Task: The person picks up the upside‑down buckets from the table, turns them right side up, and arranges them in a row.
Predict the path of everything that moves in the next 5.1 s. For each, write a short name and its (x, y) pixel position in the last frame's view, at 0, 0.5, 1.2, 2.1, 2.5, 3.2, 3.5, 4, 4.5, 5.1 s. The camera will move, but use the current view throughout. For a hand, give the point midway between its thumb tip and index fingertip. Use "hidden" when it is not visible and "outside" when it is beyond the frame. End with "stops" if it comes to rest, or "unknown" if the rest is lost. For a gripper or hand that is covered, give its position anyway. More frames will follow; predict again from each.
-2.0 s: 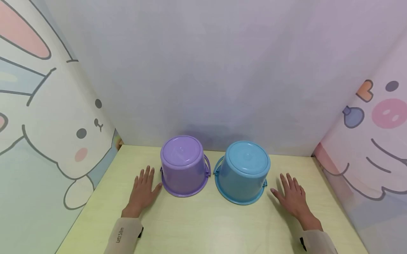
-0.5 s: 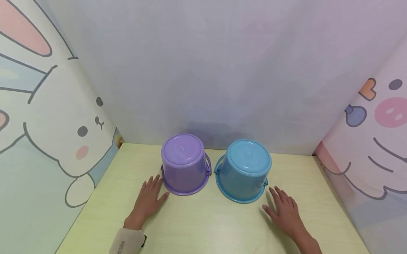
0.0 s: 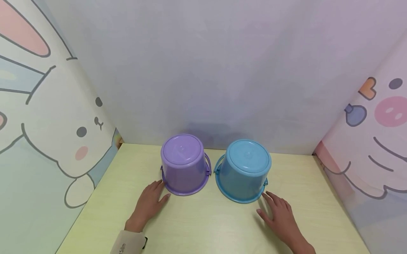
right hand: (261, 205) (245, 211) (218, 211) (198, 199) (197, 199) (196, 201) (198, 201) (199, 202) (199, 200) (200, 197)

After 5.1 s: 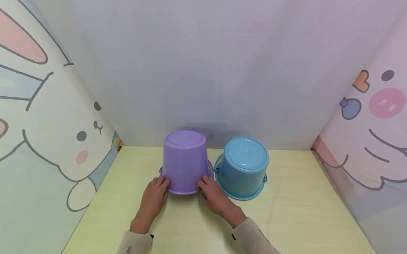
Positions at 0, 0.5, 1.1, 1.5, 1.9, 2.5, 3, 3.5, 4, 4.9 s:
left hand: (164, 190) (164, 189) (165, 187) (164, 185) (165, 183) (165, 178) stops
right hand: (200, 195) (199, 193) (200, 189) (200, 188) (201, 185) (202, 182) (202, 180) (203, 179) (211, 181) (208, 191)

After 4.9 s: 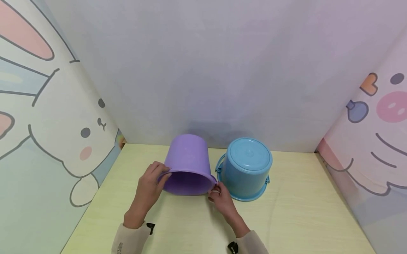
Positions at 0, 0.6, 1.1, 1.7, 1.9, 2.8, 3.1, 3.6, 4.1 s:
left hand: (168, 175) (164, 175) (162, 173) (159, 171) (158, 171) (156, 173) (154, 172) stops
right hand: (210, 191) (210, 190) (212, 187) (214, 182) (213, 184) (214, 182) (214, 181) (213, 176) (214, 170)

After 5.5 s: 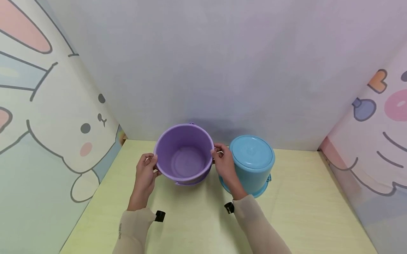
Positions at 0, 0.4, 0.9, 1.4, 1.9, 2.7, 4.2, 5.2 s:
left hand: (154, 157) (154, 154) (154, 149) (155, 148) (155, 148) (159, 163) (223, 197) (230, 200)
right hand: (212, 149) (211, 145) (210, 140) (209, 138) (209, 138) (211, 161) (242, 197) (254, 205)

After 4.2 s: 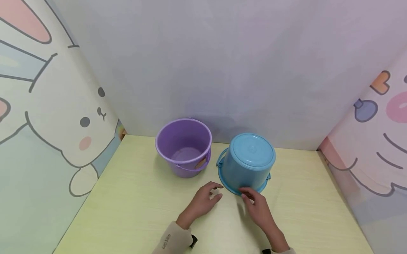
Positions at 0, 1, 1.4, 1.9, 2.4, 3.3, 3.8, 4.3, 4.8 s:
left hand: (222, 194) (230, 198) (230, 199) (231, 199) (231, 199) (232, 198) (233, 198) stops
right hand: (241, 194) (253, 203) (253, 204) (251, 205) (250, 206) (253, 207) (256, 206) (257, 204) (258, 202)

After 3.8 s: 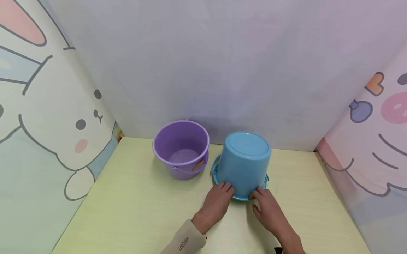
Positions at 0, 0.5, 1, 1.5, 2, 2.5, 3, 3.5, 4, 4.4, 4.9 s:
blue plastic bucket: (244, 166) (243, 165) (243, 165) (242, 164) (242, 163) (240, 161) (240, 158) (239, 159) (238, 163) stops
left hand: (231, 199) (233, 198) (232, 197) (232, 196) (232, 194) (233, 191) (234, 187) (234, 182) (233, 179) stops
right hand: (254, 207) (255, 205) (256, 203) (257, 201) (258, 199) (260, 194) (261, 188) (260, 182) (258, 178) (261, 175) (272, 185)

